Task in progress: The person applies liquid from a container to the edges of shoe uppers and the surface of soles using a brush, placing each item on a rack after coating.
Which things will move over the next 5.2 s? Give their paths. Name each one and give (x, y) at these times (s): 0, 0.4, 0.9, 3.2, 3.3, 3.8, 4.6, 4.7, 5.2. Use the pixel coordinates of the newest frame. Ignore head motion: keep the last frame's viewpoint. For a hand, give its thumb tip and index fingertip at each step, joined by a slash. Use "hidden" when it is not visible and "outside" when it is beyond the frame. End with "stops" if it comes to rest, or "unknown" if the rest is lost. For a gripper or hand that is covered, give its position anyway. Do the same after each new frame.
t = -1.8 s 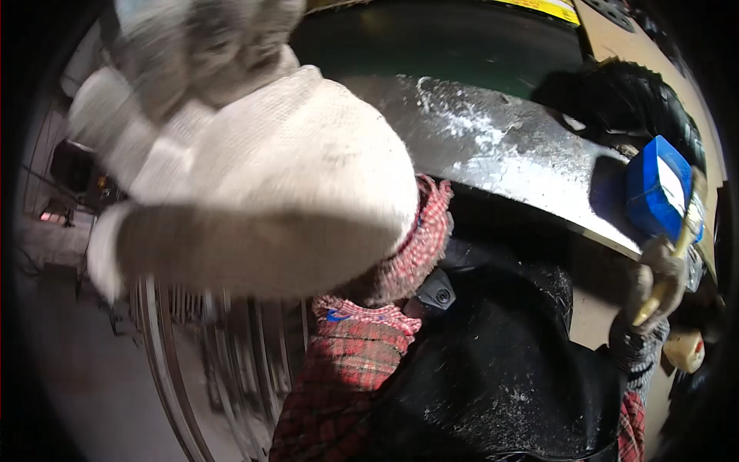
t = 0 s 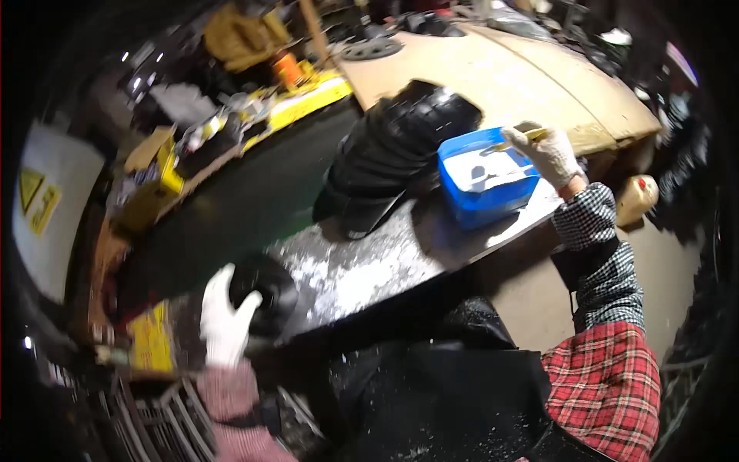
wooden-handled brush: (508, 146) (548, 173) (275, 274) (383, 295) (381, 295) (343, 330) (318, 306) (322, 308) (382, 223)
black rubber shoe upper: (263, 295) (247, 282) (277, 348) (190, 261) (144, 276) stops
left hand: (247, 303)/(233, 283) (245, 291)/(218, 271) (285, 358)/(276, 343) (227, 279)/(221, 289) (199, 299)/(208, 296) (347, 454)/(355, 458) (289, 402)/(297, 400) (291, 392)/(299, 388) (270, 448)/(282, 414)
right hand: (507, 135)/(510, 141) (561, 172)/(560, 173) (301, 285)/(291, 272) (402, 305)/(398, 290) (402, 298)/(397, 287) (359, 332)/(351, 314) (322, 325)/(326, 300) (329, 327)/(330, 305) (421, 237)/(413, 220)

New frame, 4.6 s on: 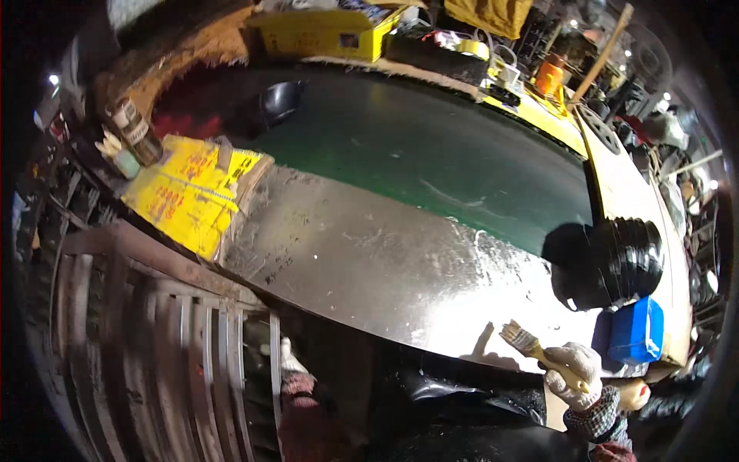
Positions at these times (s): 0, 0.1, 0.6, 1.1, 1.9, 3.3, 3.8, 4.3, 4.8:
wooden-handled brush: (543, 356) (542, 358) (635, 340) (649, 338) (565, 357) (570, 371) (565, 396) (631, 356) (669, 342)
olive shoe with white sole: hidden hidden (315, 373) (443, 340) (445, 352) (440, 358) (379, 264) (311, 91) (311, 91)
left hand: (287, 346)/(296, 349) (302, 342)/(312, 342) outside/(392, 432) (487, 383)/(504, 372) (435, 387)/(482, 393) (428, 399)/(477, 396) (400, 317)/(421, 322) (543, 224)/(533, 248) (582, 274)/(579, 280)
right hand: (544, 379)/(552, 355) (542, 382)/(551, 360) (638, 364)/(642, 351) (660, 330)/(654, 337) (579, 356)/(570, 345) (570, 387)/(578, 378) (567, 415)/(570, 407) (630, 377)/(636, 363) (668, 350)/(671, 343)

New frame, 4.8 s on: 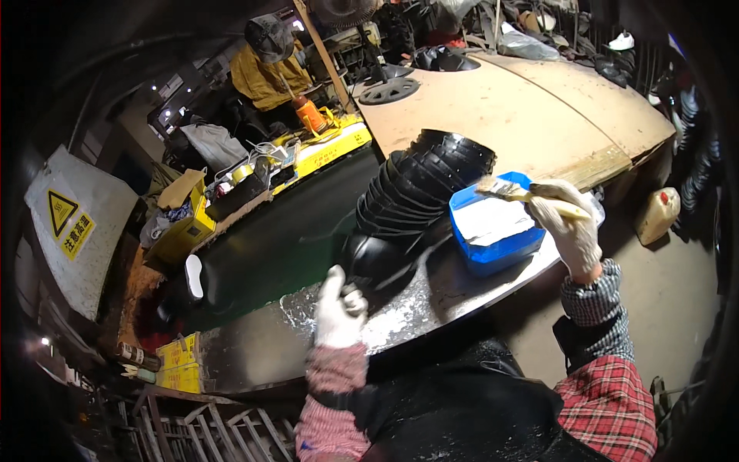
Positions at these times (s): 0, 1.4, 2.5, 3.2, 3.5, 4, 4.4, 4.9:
wooden-handled brush: (525, 195) (261, 357) (339, 384) (390, 307) (365, 324) (358, 322) (340, 341) (504, 194)
black rubber shoe upper: (375, 263) (294, 356) (299, 365) (188, 303) stops
olive shoe with white sole: hidden hidden hidden hidden hidden hidden (318, 452) (261, 417)
left hand: (331, 273)/(341, 274) (330, 371)/(329, 357) (303, 392)/(317, 377) (218, 334)/(226, 327) (335, 443)/(343, 444) (318, 435)/(322, 438) (324, 449)/(331, 448) outside/(293, 421)
right hand: (534, 204)/(534, 190) (265, 378)/(274, 368) (376, 396)/(351, 386) (403, 317)/(397, 300) (376, 330)/(375, 311) (360, 336)/(363, 309) (353, 350)/(346, 334) (498, 207)/(497, 189)

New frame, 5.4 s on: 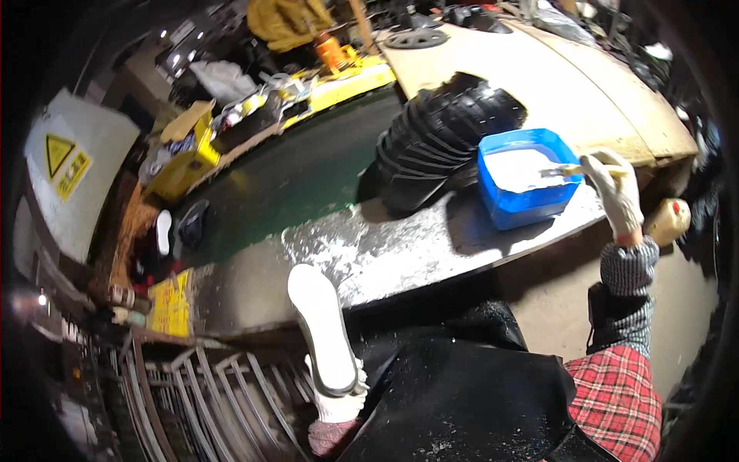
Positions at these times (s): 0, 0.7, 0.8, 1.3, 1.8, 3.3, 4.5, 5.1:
wooden-handled brush: (572, 171) (332, 291) (309, 233) (345, 369) (360, 263) (568, 141) (584, 157) (575, 182)
olive shoe with white sole: (323, 329) (362, 321) (367, 314) (360, 300) (366, 319) (188, 224) stops
black rubber shoe upper: hidden hidden hidden hidden hidden (333, 208) (309, 281) (318, 314)
black rubber shoe upper: hidden hidden hidden hidden hidden (322, 228) (209, 292) (209, 292)
left hand: (302, 356)/(346, 351) (316, 355)/(356, 339) (317, 352)/(352, 337) (308, 341)/(334, 320) (311, 356)/(349, 344) (275, 227)/(289, 226) (303, 293)/(290, 264) (330, 329)/(324, 310)
right hand: (582, 159)/(579, 163) (342, 282)/(343, 277) (307, 243)/(314, 240) (355, 366)/(347, 353) (371, 268)/(364, 264) (578, 158)/(577, 140) (590, 169)/(586, 155) (589, 186)/(588, 182)

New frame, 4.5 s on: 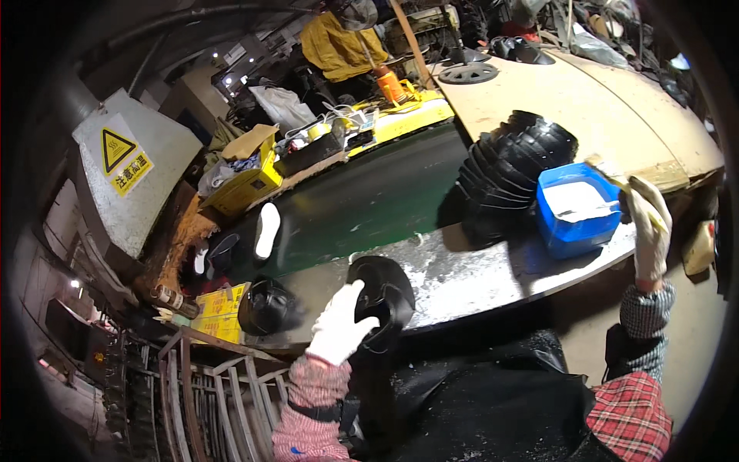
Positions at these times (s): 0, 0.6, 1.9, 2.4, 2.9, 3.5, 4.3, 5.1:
wooden-handled brush: (626, 185) (619, 210) (407, 386) (491, 238) (488, 304) (460, 297) (415, 325) (616, 201)
black rubber shoe upper: (380, 300) (386, 333) (401, 304) (388, 326) (319, 253) (288, 247) (253, 240) (253, 240)
olive shoe with white sole: hidden hidden hidden hidden hidden hidden (331, 429) (384, 348)
left hand: (368, 314)/(357, 286) (391, 350)/(386, 333) (401, 320)/(397, 318) (390, 333)/(400, 320) (342, 264)/(328, 247) (355, 435)/(362, 437) (352, 447)/(362, 437) (359, 375)/(407, 376)
right hand: (631, 196)/(628, 183) (631, 212)/(631, 209) (425, 399)/(406, 383) (508, 236)/(502, 229) (502, 317)/(497, 298) (480, 298)/(474, 284) (427, 336)/(423, 318) (624, 189)/(623, 194)

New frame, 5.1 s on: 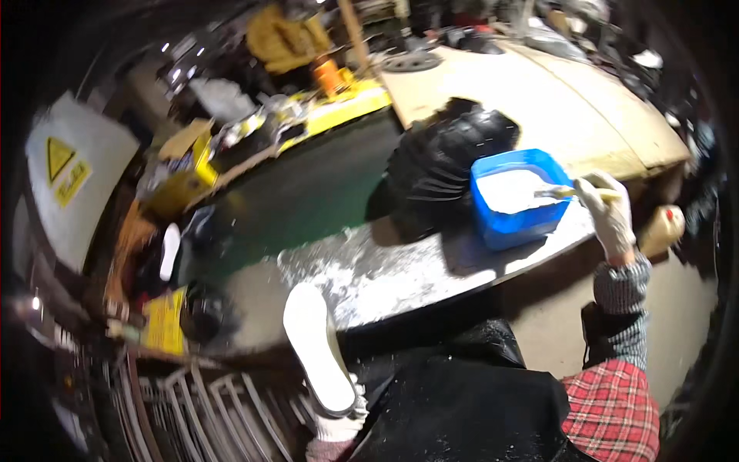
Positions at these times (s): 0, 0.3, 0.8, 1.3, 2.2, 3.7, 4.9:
wooden-handled brush: (568, 192) (318, 329) (311, 266) (342, 380) (320, 269) (548, 177) (297, 389)
black rubber shoe upper: (206, 313) (206, 313) (206, 313) (206, 313) (206, 313) (291, 296) (331, 296)
olive shoe with white sole: (319, 349) (327, 342) (343, 340) (332, 330) (343, 338) (210, 233) (210, 233)
left hand: (301, 375)/(351, 373) (310, 372)/(354, 360) (306, 375)/(360, 363) (306, 359)/(332, 343) (309, 369)/(342, 354) (277, 317)/(294, 310) (345, 327)/(339, 335)
right hand: (577, 180)/(576, 185) (342, 323)/(335, 308) (313, 278)/(319, 273) (361, 365)/(357, 361) (337, 279)/(320, 267) (550, 169)/(553, 171) (320, 408)/(295, 381)

